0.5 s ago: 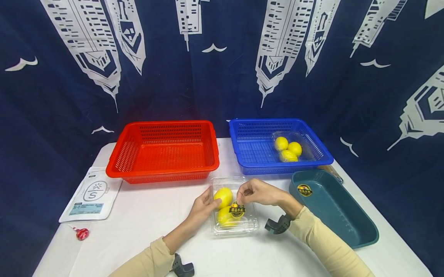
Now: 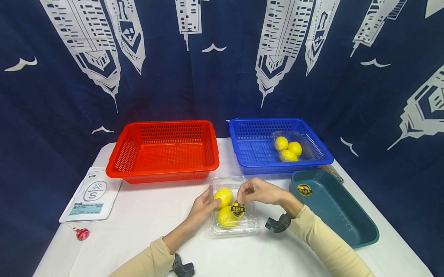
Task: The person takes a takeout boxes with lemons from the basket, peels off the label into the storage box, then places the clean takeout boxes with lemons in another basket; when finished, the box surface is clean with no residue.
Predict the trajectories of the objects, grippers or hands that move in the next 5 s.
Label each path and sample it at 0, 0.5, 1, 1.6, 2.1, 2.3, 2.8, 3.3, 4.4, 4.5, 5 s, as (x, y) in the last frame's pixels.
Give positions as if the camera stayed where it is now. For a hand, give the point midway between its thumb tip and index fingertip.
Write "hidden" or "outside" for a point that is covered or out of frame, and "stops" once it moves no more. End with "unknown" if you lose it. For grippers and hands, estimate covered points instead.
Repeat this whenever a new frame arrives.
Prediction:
round yellow and black sticker label: (237, 209) (239, 208) (241, 200) (286, 196) (312, 198) (315, 203) stops
right hand: (246, 202) (246, 199) (249, 197) (293, 193) (319, 196) (323, 201) (325, 205) (325, 206) (321, 196) (317, 192) (281, 186)

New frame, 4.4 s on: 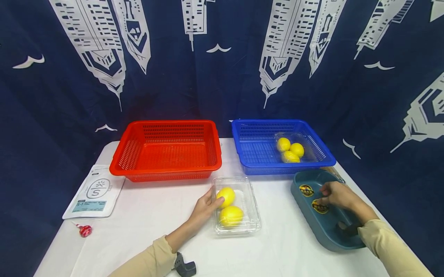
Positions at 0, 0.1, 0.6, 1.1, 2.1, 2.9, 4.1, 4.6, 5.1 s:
left hand: (224, 191) (224, 191) (223, 191) (222, 190) (220, 190) (221, 181) (252, 150) stops
right hand: (323, 197) (319, 193) (284, 186) (257, 191) (248, 195) (251, 197) (252, 197) stops

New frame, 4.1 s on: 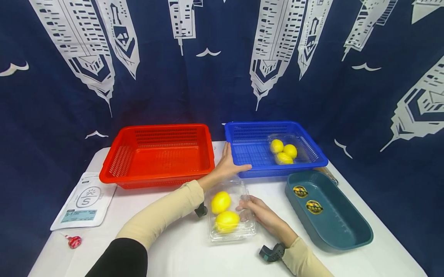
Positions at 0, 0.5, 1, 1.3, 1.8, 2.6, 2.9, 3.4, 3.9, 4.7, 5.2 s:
clear plastic takeout box with two lemons: (231, 212) (231, 212) (234, 213) (243, 215) (262, 209) (271, 169) (273, 158) (269, 144) (259, 139) (251, 143) (249, 146)
right hand: (246, 200) (247, 199) (249, 201) (258, 202) (276, 194) (283, 157) (284, 147) (282, 131) (271, 127) (260, 132) (257, 139)

